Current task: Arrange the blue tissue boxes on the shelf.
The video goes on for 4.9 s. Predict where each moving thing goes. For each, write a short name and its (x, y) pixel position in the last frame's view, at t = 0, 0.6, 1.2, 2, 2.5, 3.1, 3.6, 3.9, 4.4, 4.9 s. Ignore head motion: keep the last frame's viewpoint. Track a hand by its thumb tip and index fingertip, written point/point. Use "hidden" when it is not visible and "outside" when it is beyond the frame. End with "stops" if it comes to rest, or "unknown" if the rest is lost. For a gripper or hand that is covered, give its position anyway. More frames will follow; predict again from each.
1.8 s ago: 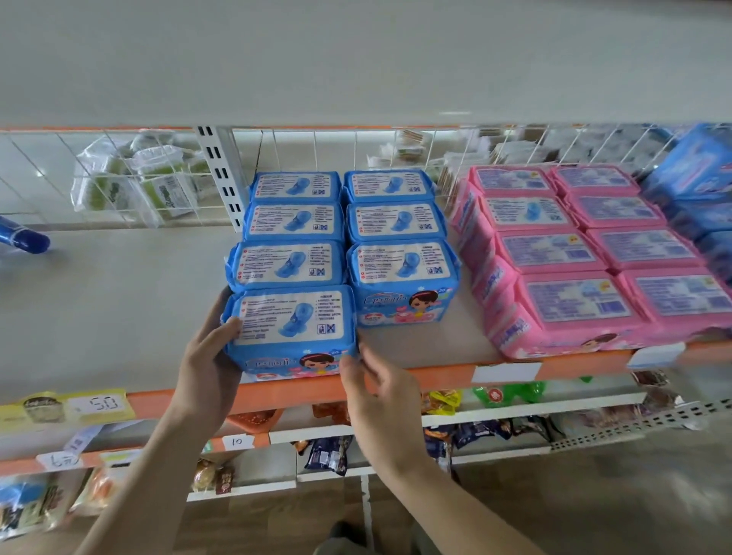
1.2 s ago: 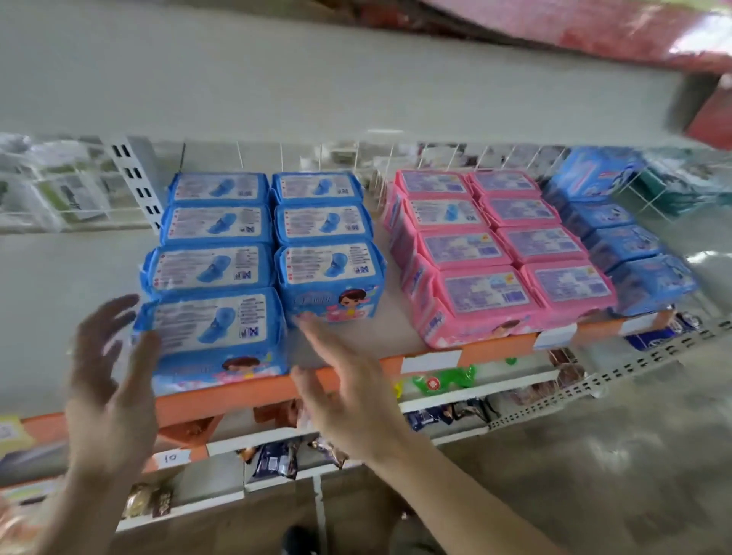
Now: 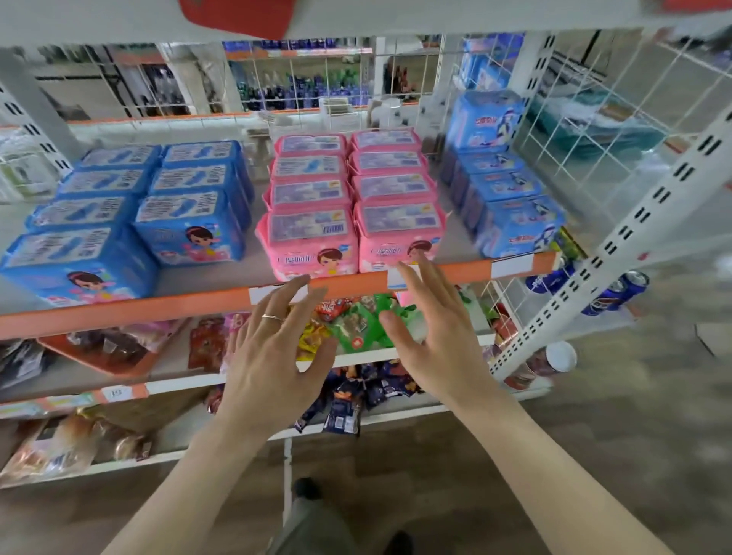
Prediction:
left hand: (332, 338)/(325, 289) (400, 273)/(399, 228) (484, 250)/(479, 222) (501, 187)/(477, 190) (499, 206)/(488, 195) (481, 147)/(476, 169) (447, 138)/(476, 151) (447, 128)/(476, 142) (485, 118)/(472, 141) (468, 186)/(445, 160)
right hand: (382, 309)/(395, 258) (433, 262)/(467, 219) (502, 247)/(518, 206) (489, 232)/(512, 206) (531, 169)/(517, 183) (543, 146)/(527, 166) (532, 140)/(503, 152) (531, 115)/(499, 125) (521, 108)/(517, 112) (483, 172)/(481, 130)

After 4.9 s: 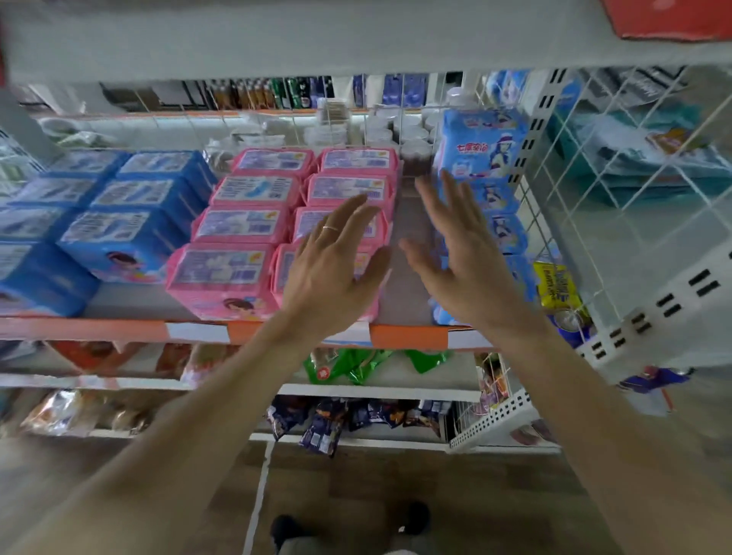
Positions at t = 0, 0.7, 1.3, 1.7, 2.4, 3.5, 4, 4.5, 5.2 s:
left hand: (387, 250)/(378, 208) (134, 361)/(128, 277) outside outside unknown
right hand: (402, 237)/(421, 175) (156, 360)/(205, 268) (15, 517)/(87, 356) outside unknown

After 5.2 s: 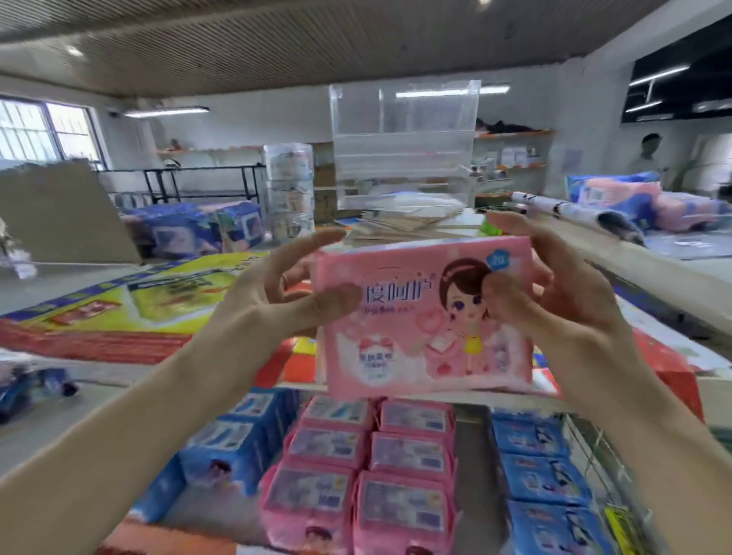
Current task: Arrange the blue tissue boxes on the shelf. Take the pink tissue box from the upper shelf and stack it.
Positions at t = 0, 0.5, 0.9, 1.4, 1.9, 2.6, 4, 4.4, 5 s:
pink tissue pack with cartoon girl: (423, 317) (237, 401) outside outside (325, 533) (327, 478) (331, 408) (332, 389) (335, 373)
left hand: (361, 319)/(353, 237) (107, 421)/(150, 361) outside/(127, 508) outside/(227, 531) (281, 538)/(291, 527) (289, 473)/(300, 463) (308, 420)/(309, 398) (310, 407)/(311, 378) (316, 391)/(314, 353)
right hand: (488, 286)/(481, 223) (241, 384)/(276, 326) outside/(320, 446) outside/(294, 530) (358, 520)/(351, 511) (354, 475)/(350, 476) (345, 418)/(362, 400) (346, 400)/(361, 383) (351, 384)/(367, 359)

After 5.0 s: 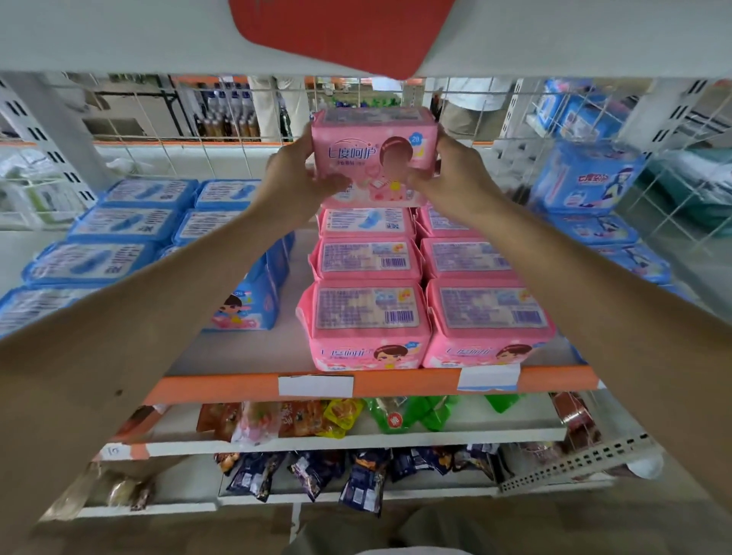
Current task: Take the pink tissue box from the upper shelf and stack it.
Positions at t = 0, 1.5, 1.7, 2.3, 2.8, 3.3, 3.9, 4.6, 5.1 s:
left hand: (348, 185)/(333, 131) (346, 182)/(330, 136) (343, 183)/(328, 128) (343, 179)/(330, 142) (319, 156)/(330, 182) (319, 166)/(326, 177) (359, 257)/(349, 223) (331, 284)/(324, 263) (353, 316)/(340, 270)
right hand: (399, 171)/(415, 136) (391, 171)/(406, 140) (393, 172)/(403, 153) (394, 166)/(407, 144) (411, 149)/(405, 163) (435, 162)/(444, 157) (426, 254)/(440, 219) (552, 242)/(536, 248) (507, 286)/(508, 261)

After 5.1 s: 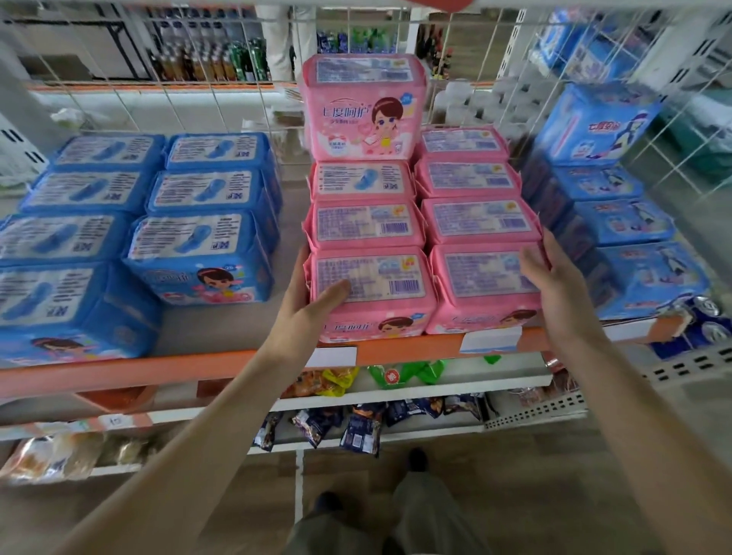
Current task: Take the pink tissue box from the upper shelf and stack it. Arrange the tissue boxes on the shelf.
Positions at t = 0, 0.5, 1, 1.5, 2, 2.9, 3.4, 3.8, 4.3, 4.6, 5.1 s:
blue tissue pack with white label: (66, 311) (66, 311) (66, 311) (54, 315) (62, 315) (61, 312) (97, 305) (99, 311) stops
left hand: (355, 289)/(337, 238) (311, 292)/(280, 255) outside outside outside outside (56, 352)/outside outside (392, 428)/(355, 325) (459, 441)/(431, 345) (694, 361)/(663, 281)

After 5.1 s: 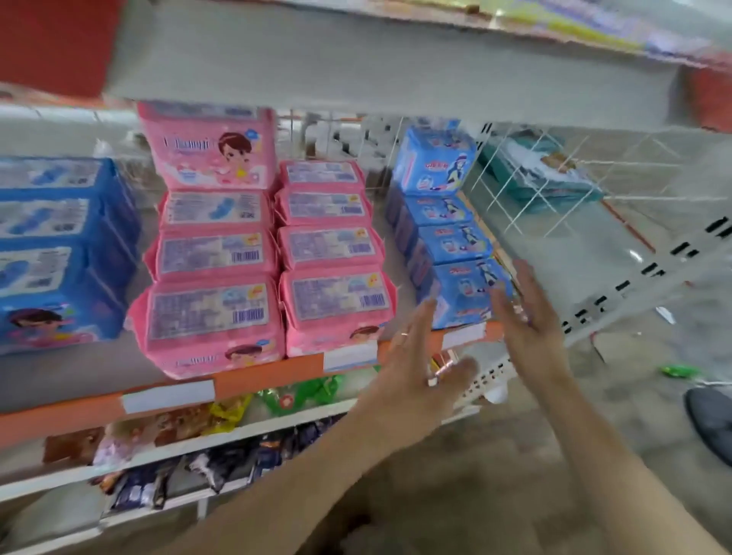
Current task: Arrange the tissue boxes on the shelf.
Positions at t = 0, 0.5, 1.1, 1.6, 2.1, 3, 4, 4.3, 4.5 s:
left hand: (474, 356)/(452, 293) (461, 228)/(426, 249) (430, 193)/(437, 213) (414, 178)/(432, 199) (416, 168)/(416, 193) (358, 184)/(347, 163) (151, 155)/(204, 180) (159, 154)/(202, 174) (169, 153)/(216, 176)
right hand: (492, 289)/(511, 260) (486, 233)/(485, 233) (476, 209)/(474, 209) (460, 204)/(459, 214) (450, 196)/(448, 178) (432, 195)/(438, 163) (352, 190)/(340, 195) (345, 189)/(336, 191) (346, 188)/(335, 190)

